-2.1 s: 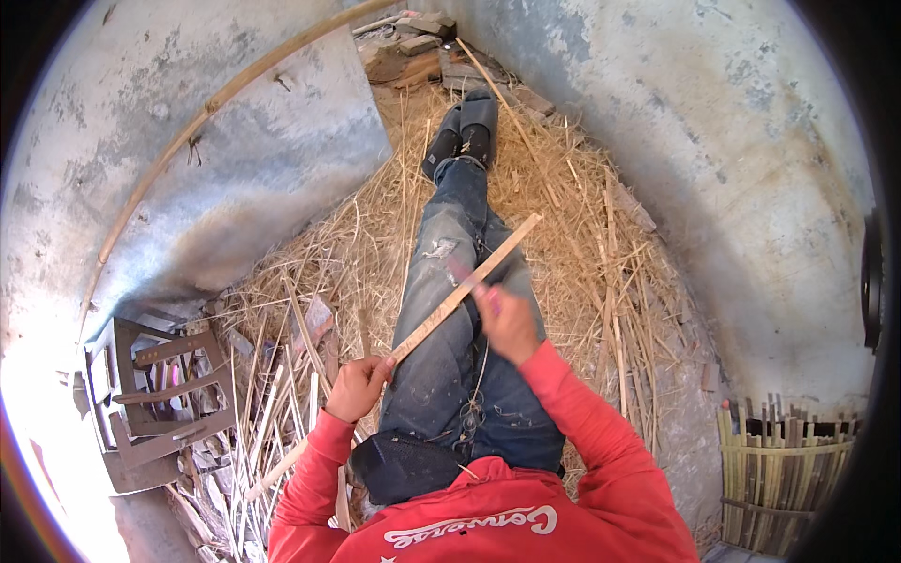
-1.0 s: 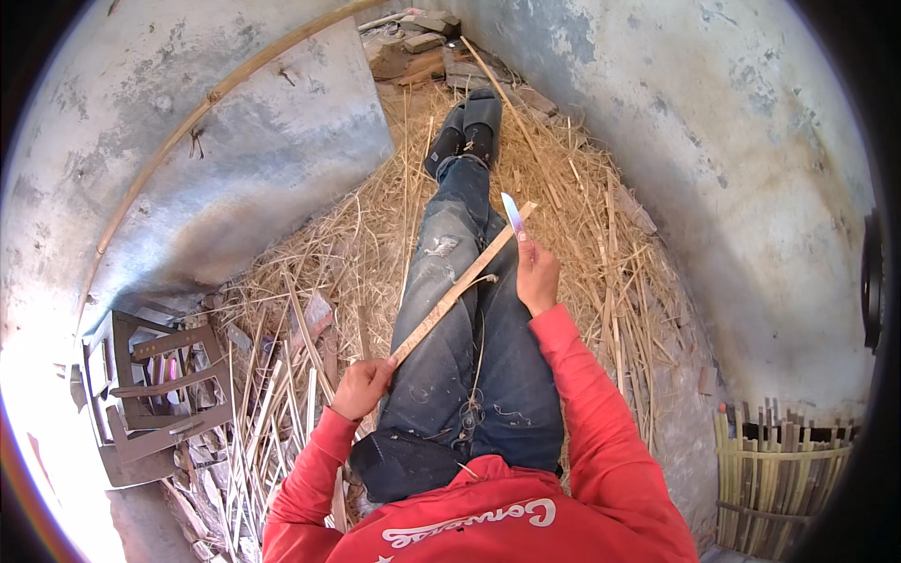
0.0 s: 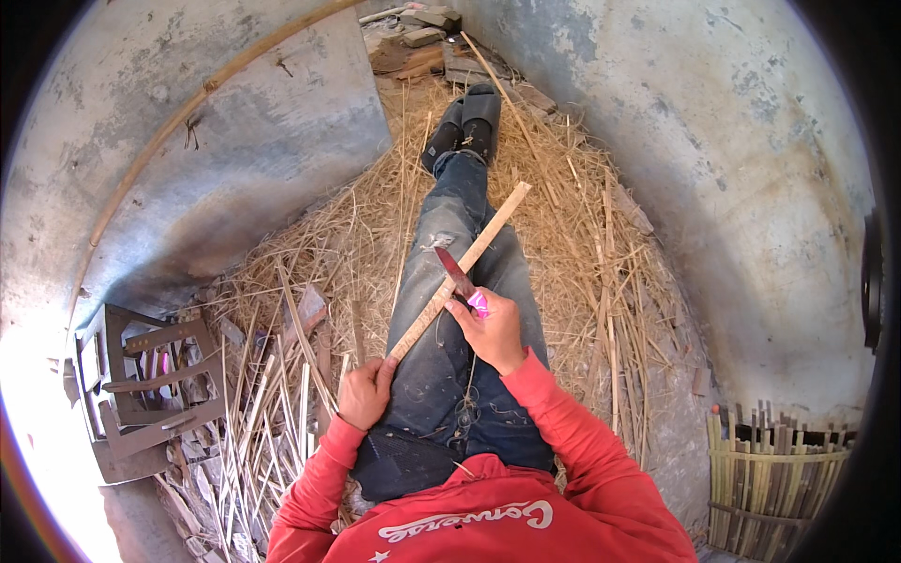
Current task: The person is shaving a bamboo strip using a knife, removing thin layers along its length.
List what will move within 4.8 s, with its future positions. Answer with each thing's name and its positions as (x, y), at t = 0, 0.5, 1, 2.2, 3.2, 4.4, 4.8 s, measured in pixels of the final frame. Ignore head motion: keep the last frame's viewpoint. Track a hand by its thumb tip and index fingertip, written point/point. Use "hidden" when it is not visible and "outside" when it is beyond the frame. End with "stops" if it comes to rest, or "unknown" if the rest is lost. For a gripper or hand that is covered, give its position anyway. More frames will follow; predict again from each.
bamboo strip: (428, 312) (423, 314) (422, 321) stops
knife with pink handle: (462, 280) (516, 260) (461, 282) (492, 231) (518, 219) (482, 226) (437, 288)
left hand: (393, 360)/(386, 375) (386, 359)/(382, 379) (381, 365)/(379, 395) (376, 372)/(371, 401) (375, 384)/(367, 409) (365, 372)/(359, 404) (371, 373)/(364, 405)
right hand: (451, 301)/(461, 303) (506, 274)/(512, 285) (473, 293)/(490, 295) (500, 245)/(512, 258) (515, 222)/(525, 241) (479, 241)/(498, 260) (442, 299)/(468, 299)

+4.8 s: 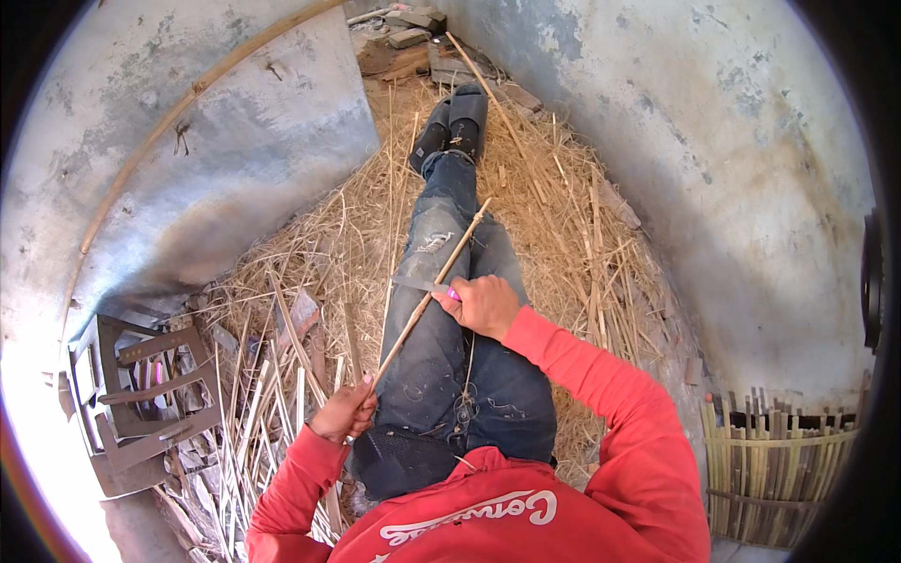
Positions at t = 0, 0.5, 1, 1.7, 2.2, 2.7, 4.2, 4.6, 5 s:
bamboo strip: (411, 325) (400, 339) (403, 333) (417, 326) (419, 322) (422, 317) stops
knife with pink handle: (429, 287) (543, 192) (485, 223) (430, 296) (448, 295) (457, 267) (444, 282) (461, 265) (414, 348)
left hand: (368, 374)/(362, 406) (347, 396)/(343, 428) (348, 385)/(344, 417) (376, 368)/(369, 399) (381, 364)/(375, 396) (383, 363)/(379, 394) stops
right hand: (435, 298)/(461, 297) (543, 196)/(550, 214) (497, 228)/(502, 248) (444, 302)/(450, 317) (456, 288)/(477, 323) (451, 291)/(467, 293) (459, 285)/(469, 316) (450, 292)/(460, 295) (426, 358)/(441, 355)

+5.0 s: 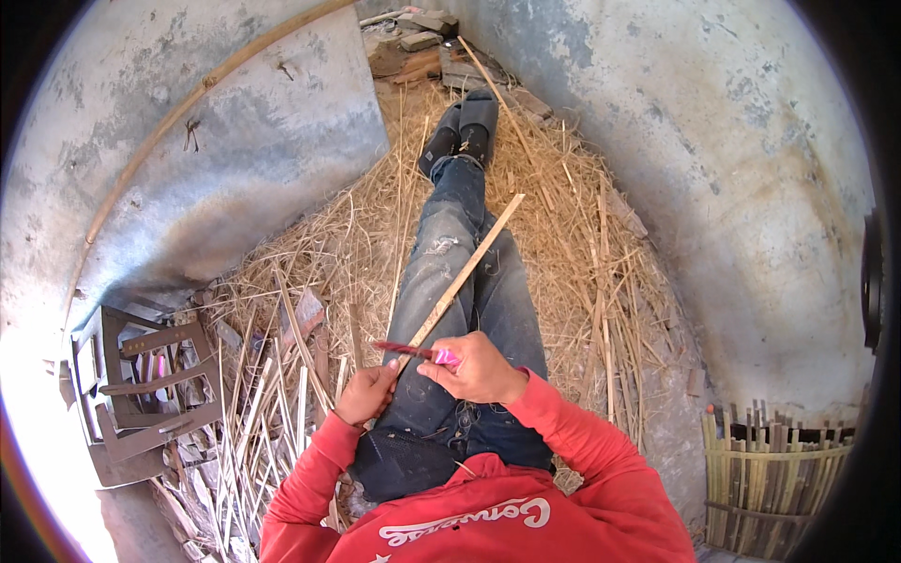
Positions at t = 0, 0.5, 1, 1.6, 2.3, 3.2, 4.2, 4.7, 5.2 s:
knife with pink handle: (418, 352) (501, 207) (499, 220) (487, 235) (488, 231) (466, 280) (528, 246) (480, 259) (487, 231)
right hand: (429, 363)/(444, 360) (510, 217)/(513, 237) (515, 226)/(524, 259) (504, 239)/(509, 275) (499, 245)/(506, 274) (478, 282)/(479, 314) (511, 271)/(520, 275) (486, 280)/(499, 281) (479, 246)/(492, 266)

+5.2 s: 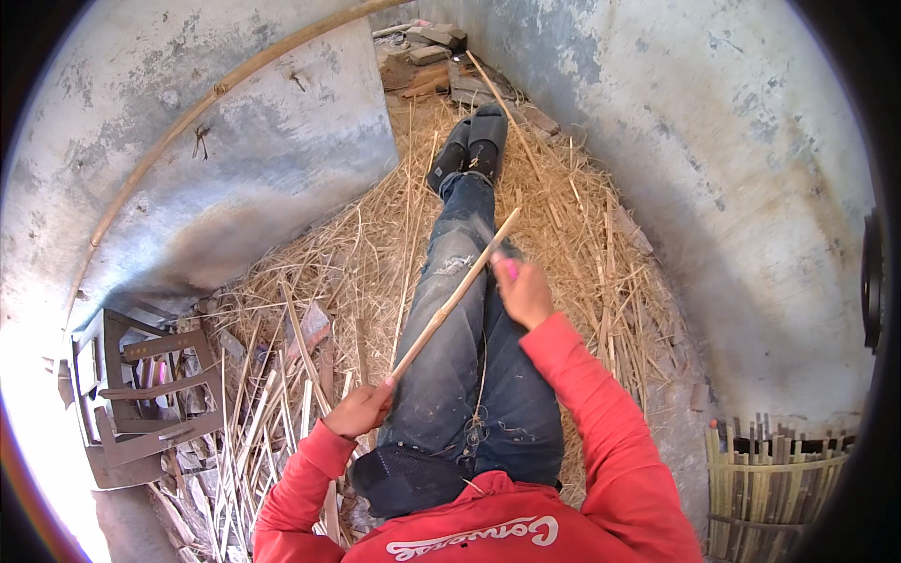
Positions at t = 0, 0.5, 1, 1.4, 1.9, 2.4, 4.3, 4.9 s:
bamboo strip: (435, 321) (434, 328) (419, 329) (413, 338) (407, 345) (414, 342) (420, 333) (418, 330)
knife with pink handle: (496, 249) (511, 239) (470, 268) (537, 213) (527, 234) (469, 293) (535, 207) (520, 222)
left hand: (388, 379)/(380, 411) (395, 399)/(381, 410) (373, 384)/(362, 416) (358, 393)/(347, 423) (351, 402)/(344, 434) (370, 402)/(360, 416) (376, 394)/(367, 414) (374, 392)/(362, 412)
right hand: (488, 264)/(500, 285) (495, 260)/(510, 279) (472, 267)/(489, 286) (526, 225)/(536, 251) (517, 245)/(527, 269) (470, 302)/(488, 314) (532, 219)/(537, 249) (515, 235)/(527, 260)

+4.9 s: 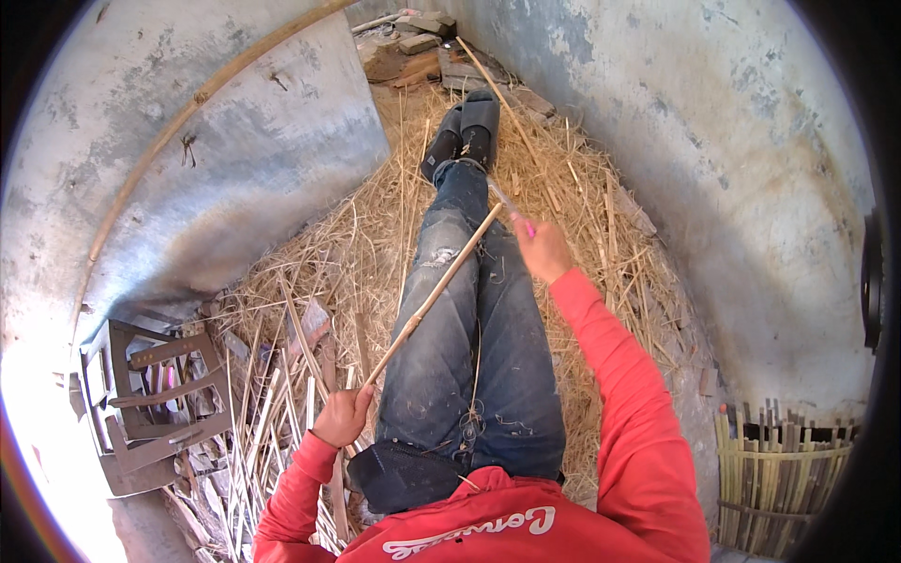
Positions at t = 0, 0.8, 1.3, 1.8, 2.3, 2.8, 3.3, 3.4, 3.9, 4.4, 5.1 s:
bamboo strip: (412, 324) (405, 315) (404, 317) (402, 319) (402, 319) (407, 315) (409, 313) (409, 313) (415, 305) (416, 306) (429, 297)
knife with pink handle: (511, 208) (468, 250) (515, 184) (491, 204) (443, 280) (487, 233) (464, 270) (442, 297) (433, 297) (437, 298) (457, 256)
left hand: (370, 389)/(361, 408) (359, 379)/(352, 403) (358, 378)/(351, 407) (352, 379)/(348, 411) (356, 377)/(351, 408) (362, 375)/(354, 405) (361, 371)/(350, 407) (360, 370)/(349, 406) (369, 363)/(359, 399) (374, 367)/(365, 400) (386, 364)/(374, 386)
right hand: (506, 222)/(522, 246) (472, 256)/(496, 264) (496, 200)/(518, 226) (505, 217)/(503, 231) (456, 284)/(463, 298) (490, 248)/(491, 263) (473, 274)/(478, 292) (460, 293)/(468, 309) (456, 295)/(461, 314) (458, 300)/(468, 317) (446, 283)/(456, 278)

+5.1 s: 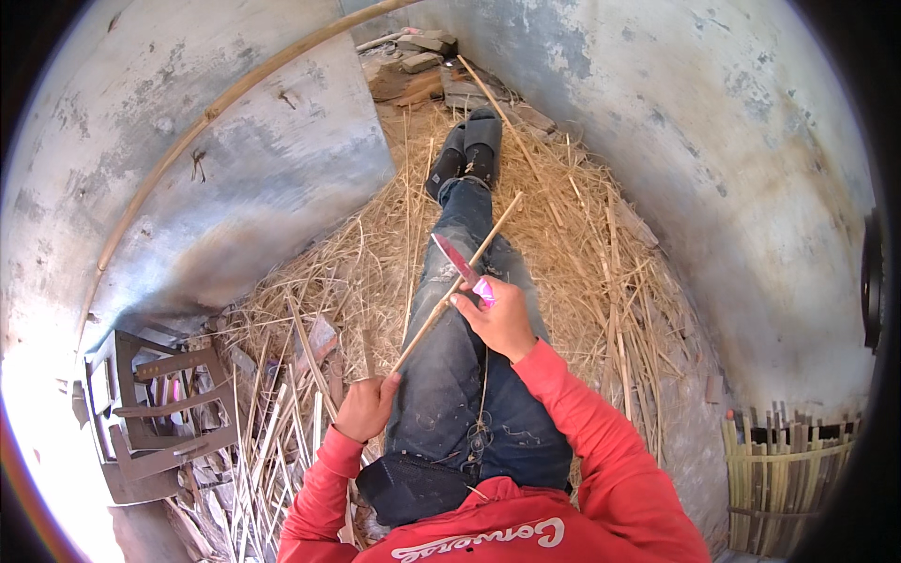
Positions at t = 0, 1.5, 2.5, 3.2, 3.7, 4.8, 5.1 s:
knife with pink handle: (466, 270) (455, 297) (465, 292) (434, 334) (462, 277) (471, 274) (487, 263)
left hand: (396, 377)/(384, 399) (405, 375)/(393, 397) (408, 372)/(394, 394) (409, 371)/(397, 388) (409, 366)/(394, 388) (411, 372)/(392, 382) (398, 376)/(385, 389)
right hand: (456, 298)/(465, 292) (471, 304)/(479, 329) (457, 322)/(465, 318) (434, 350)/(445, 351) (480, 283)/(478, 297) (462, 300)/(469, 303) (488, 282)/(495, 299)

